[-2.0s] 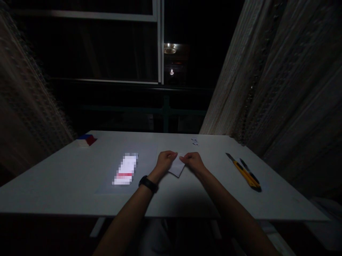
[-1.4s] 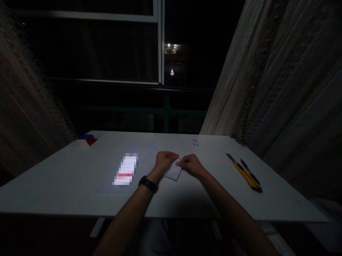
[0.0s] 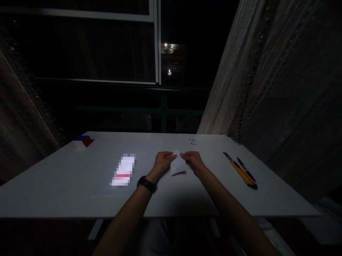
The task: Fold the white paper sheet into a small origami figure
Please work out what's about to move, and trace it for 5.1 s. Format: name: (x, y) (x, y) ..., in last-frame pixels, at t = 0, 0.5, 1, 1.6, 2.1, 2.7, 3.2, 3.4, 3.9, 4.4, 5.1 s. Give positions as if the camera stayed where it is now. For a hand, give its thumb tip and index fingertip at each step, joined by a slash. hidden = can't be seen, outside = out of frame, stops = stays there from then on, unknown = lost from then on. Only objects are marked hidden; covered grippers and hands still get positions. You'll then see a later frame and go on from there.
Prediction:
white folded paper: (178, 164) (179, 164) (178, 164) (178, 168) (180, 171) (178, 161) (181, 162) (177, 155) (178, 160) stops
left hand: (178, 156)/(176, 156) (178, 154)/(177, 156) (177, 155)/(176, 158) (179, 158)/(175, 163) (181, 161)/(177, 166) (176, 153)/(174, 152) (181, 160)/(178, 155) (177, 156)/(173, 150) (175, 154)/(176, 154) stops
right hand: (180, 155)/(182, 158) (181, 156)/(183, 158) (181, 156)/(181, 156) (179, 155)/(181, 158) (179, 154)/(181, 158) (179, 157)/(179, 153) (181, 153)/(183, 144) (181, 154)/(183, 146) (186, 154)/(184, 152) (184, 152)/(186, 147) (182, 151)/(180, 152)

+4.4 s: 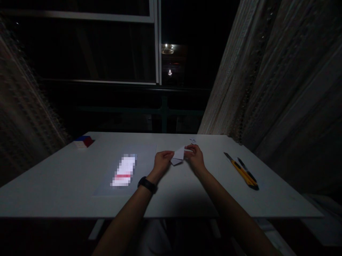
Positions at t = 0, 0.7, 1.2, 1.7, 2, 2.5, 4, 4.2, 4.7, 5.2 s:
right hand: (184, 152)/(186, 147) (182, 151)/(181, 153) (182, 152)/(180, 153) (180, 153)/(180, 158) (181, 154)/(182, 158) (181, 154)/(180, 157) (181, 153)/(179, 152) (181, 153)/(180, 154) (179, 156)/(177, 150) (182, 151)/(179, 150)

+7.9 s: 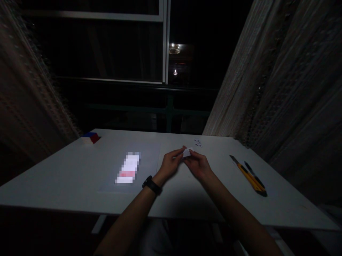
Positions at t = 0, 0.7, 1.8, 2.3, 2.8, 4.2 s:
left hand: (183, 155)/(186, 149) (181, 157)/(186, 152) (181, 154)/(183, 155) (182, 155)/(182, 159) stops
right hand: (189, 152)/(187, 149) (187, 154)/(184, 151) (188, 152)/(184, 152) (187, 153)/(183, 152) (188, 154)/(184, 151) (186, 156)/(185, 160)

